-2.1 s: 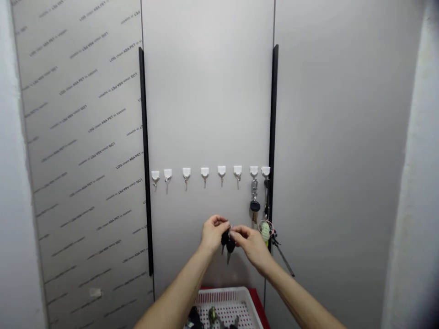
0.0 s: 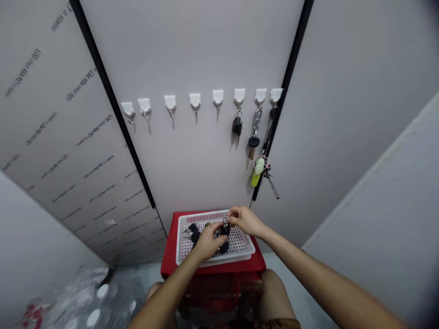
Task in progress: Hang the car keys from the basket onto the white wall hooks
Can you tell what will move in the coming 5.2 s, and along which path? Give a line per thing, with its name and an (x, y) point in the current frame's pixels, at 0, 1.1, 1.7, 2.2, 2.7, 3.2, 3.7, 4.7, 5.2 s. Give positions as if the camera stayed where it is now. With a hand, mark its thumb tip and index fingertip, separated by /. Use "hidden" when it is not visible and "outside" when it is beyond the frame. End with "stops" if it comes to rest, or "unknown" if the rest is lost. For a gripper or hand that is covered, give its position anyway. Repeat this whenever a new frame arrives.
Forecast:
pair of black round-headed keys: (225, 228) (214, 188) (216, 127) (219, 119) (217, 129) stops
bunch of several black-headed keys: hidden hidden hidden hidden hidden hidden (223, 241) (209, 208) (201, 157)
left hand: (225, 237)/(227, 226) (212, 182)/(213, 178) (208, 121)/(210, 114) (212, 116)/(213, 112) (209, 163)/(211, 159) (207, 238)/(211, 232) (211, 241)/(213, 235) (206, 210)/(210, 203) (195, 147)/(191, 148)
right hand: (228, 219)/(228, 222) (217, 184)/(217, 187) (220, 109)/(219, 115) (224, 106)/(220, 108) (224, 149)/(219, 144) (228, 237)/(219, 233) (227, 236)/(220, 233) (210, 202)/(204, 198) (202, 160)/(199, 146)

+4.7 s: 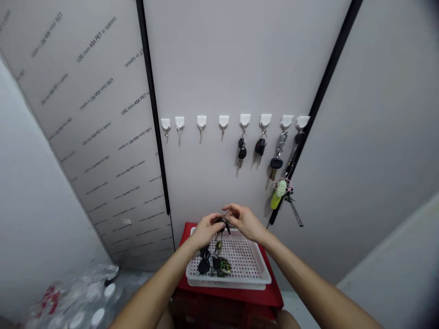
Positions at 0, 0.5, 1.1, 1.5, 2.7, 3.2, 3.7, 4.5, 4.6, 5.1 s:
bunch of several black-headed keys: (225, 224) (224, 172) (224, 148) stops
keys with green helmet keychain: (223, 263) (223, 263) (223, 263) (223, 263) (221, 261) (215, 237) (209, 221) (195, 151) (195, 154) (198, 159)
left hand: (223, 225)/(227, 218) (222, 163)/(217, 163) (224, 138)/(222, 141) (208, 212)/(208, 207) (210, 254)/(219, 249) (215, 228)/(218, 225) (210, 201)/(209, 203) (197, 128)/(197, 131) (198, 131)/(198, 134) (197, 147)/(196, 147)
right hand: (228, 218)/(222, 213) (227, 176)/(225, 162) (227, 150)/(223, 138) (231, 222)/(226, 213) (223, 249)/(220, 254) (219, 222)/(220, 227) (214, 198)/(213, 201) (200, 146)/(194, 132) (201, 148)/(196, 136) (204, 166)/(201, 154)

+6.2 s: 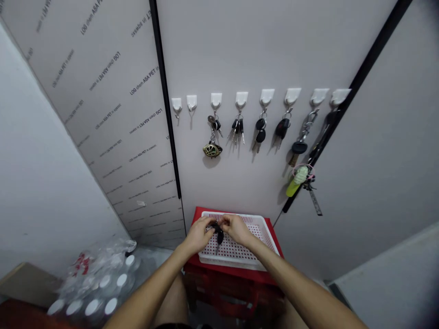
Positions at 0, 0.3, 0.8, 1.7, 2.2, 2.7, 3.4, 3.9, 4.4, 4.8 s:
small black key bunch: (218, 233) (217, 218) (197, 151) (191, 129) stops
small black key on ring: (214, 227) (214, 227) (214, 227) (214, 227) (214, 227) (215, 228) (169, 133) (171, 116) (176, 125) (176, 125)
left hand: (213, 231)/(218, 222) (215, 211)/(219, 211) (194, 141)/(194, 144) (186, 125)/(187, 124) (208, 216)/(211, 214) (210, 227)/(214, 220) (175, 135)/(180, 140) (177, 119)/(179, 128) (189, 166)/(189, 164) (207, 137)/(175, 90)
right hand: (224, 227)/(218, 227) (219, 209)/(216, 207) (208, 164)/(199, 150) (197, 146)/(192, 133) (225, 223)/(221, 225) (222, 225)/(220, 227) (192, 174)/(188, 171) (209, 200)/(205, 200) (224, 193)/(219, 186) (255, 135)/(288, 79)

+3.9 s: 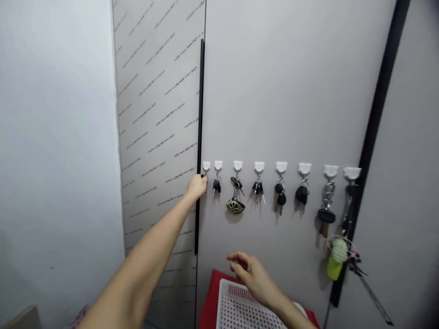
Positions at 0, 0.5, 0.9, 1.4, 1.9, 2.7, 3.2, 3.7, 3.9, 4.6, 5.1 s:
pair of black round-headed keys: (280, 195) (280, 195) (280, 195) (280, 195) (280, 195) (280, 195) (280, 195) (280, 195) (280, 195) (282, 191) (277, 185)
keys with green helmet keychain: (235, 199) (235, 199) (235, 199) (235, 199) (233, 198) (231, 189) (251, 275) (260, 324) (267, 328) stops
small black key bunch: (217, 186) (217, 186) (217, 186) (217, 186) (217, 185) (215, 161) (216, 179) (237, 222) (245, 304) (250, 322) (250, 322)
small black key on ring: (204, 177) (206, 184) (206, 184) (206, 184) (205, 182) (209, 183) (211, 184) (231, 219) (241, 298) hidden hidden
left hand: (206, 178)/(207, 184) (212, 220)/(212, 218) (237, 210)/(214, 172) (244, 218)/(232, 188) (219, 189)/(212, 182) (214, 168)/(210, 169) (215, 180)/(210, 181) (234, 228)/(232, 225) (242, 310)/(242, 302) (263, 192)/(252, 185) (261, 177)/(256, 180)
right hand: (232, 265)/(226, 264) (248, 259)/(241, 248) (274, 214)/(294, 176) (259, 217)/(258, 190) (235, 191)/(236, 181) (237, 171)/(234, 172) (252, 249)/(245, 253) (271, 311)/(260, 314) (273, 284)/(267, 290) (289, 188)/(286, 193) (281, 172)/(276, 175)

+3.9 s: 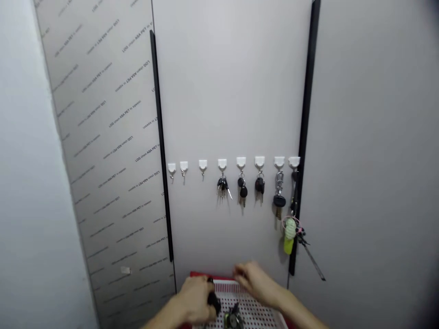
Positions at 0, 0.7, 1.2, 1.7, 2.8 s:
pair of black round-headed keys: (242, 188) (242, 184) (239, 179) (232, 201) hidden
bunch of several black-headed keys: (222, 186) (223, 185) (224, 182) (231, 171) hidden
small black key bunch: (214, 302) (218, 319) (218, 319) (218, 319) hidden
left hand: (212, 309)/(213, 299) (224, 188)/(216, 182) (220, 174)/(217, 177) (232, 162)/(232, 167) (268, 186)/(262, 187)
right hand: (239, 274)/(235, 280) (246, 181)/(244, 186) (238, 167)/(235, 170) (236, 188)/(227, 184) (283, 186)/(282, 183)

